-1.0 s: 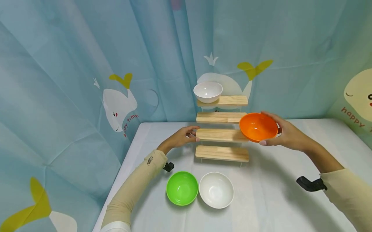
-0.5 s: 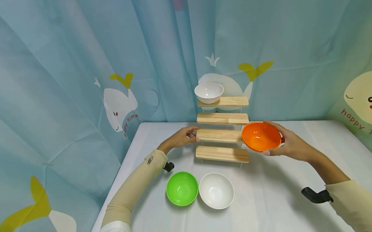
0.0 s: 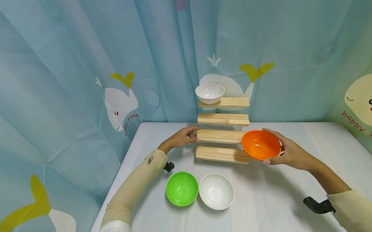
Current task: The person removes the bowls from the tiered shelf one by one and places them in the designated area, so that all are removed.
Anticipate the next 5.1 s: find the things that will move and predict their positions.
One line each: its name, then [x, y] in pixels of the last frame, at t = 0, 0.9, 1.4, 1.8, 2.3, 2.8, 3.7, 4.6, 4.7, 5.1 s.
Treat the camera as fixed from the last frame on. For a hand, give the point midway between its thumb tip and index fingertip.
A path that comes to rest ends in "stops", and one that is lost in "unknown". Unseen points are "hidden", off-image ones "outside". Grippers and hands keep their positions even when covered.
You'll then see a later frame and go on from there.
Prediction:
orange bowl: [262, 145] [260, 164] [258, 174] [256, 181] [256, 190] [255, 193] stops
right hand: [270, 145] [269, 164] [268, 173] [267, 181] [266, 189] [267, 191] [267, 192] [277, 178] [278, 174] [277, 150]

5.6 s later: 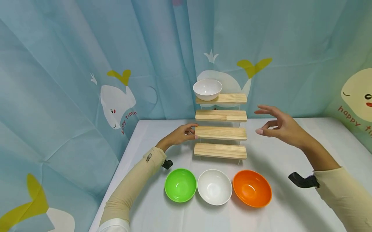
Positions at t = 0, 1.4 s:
right hand: [264, 120] [225, 88]

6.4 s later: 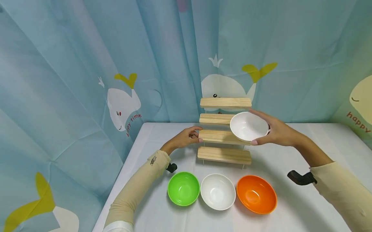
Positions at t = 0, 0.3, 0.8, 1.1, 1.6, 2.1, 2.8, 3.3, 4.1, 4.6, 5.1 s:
white bowl: [249, 126] [255, 132] [261, 141] [264, 145] [268, 150] [275, 153] [282, 160] [287, 168] [293, 180] [295, 187] [296, 191]
right hand: [258, 126] [263, 131] [268, 140] [271, 145] [276, 150] [283, 153] [291, 160] [297, 169] [302, 180] [305, 186] [306, 190]

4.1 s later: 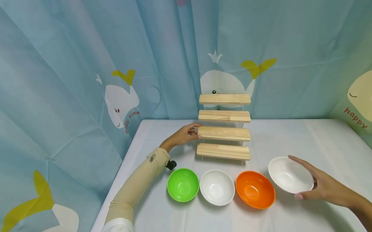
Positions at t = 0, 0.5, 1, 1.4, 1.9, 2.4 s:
white bowl: [291, 175] [293, 182] [294, 186] stops
right hand: [300, 175] [303, 181] [304, 185] stops

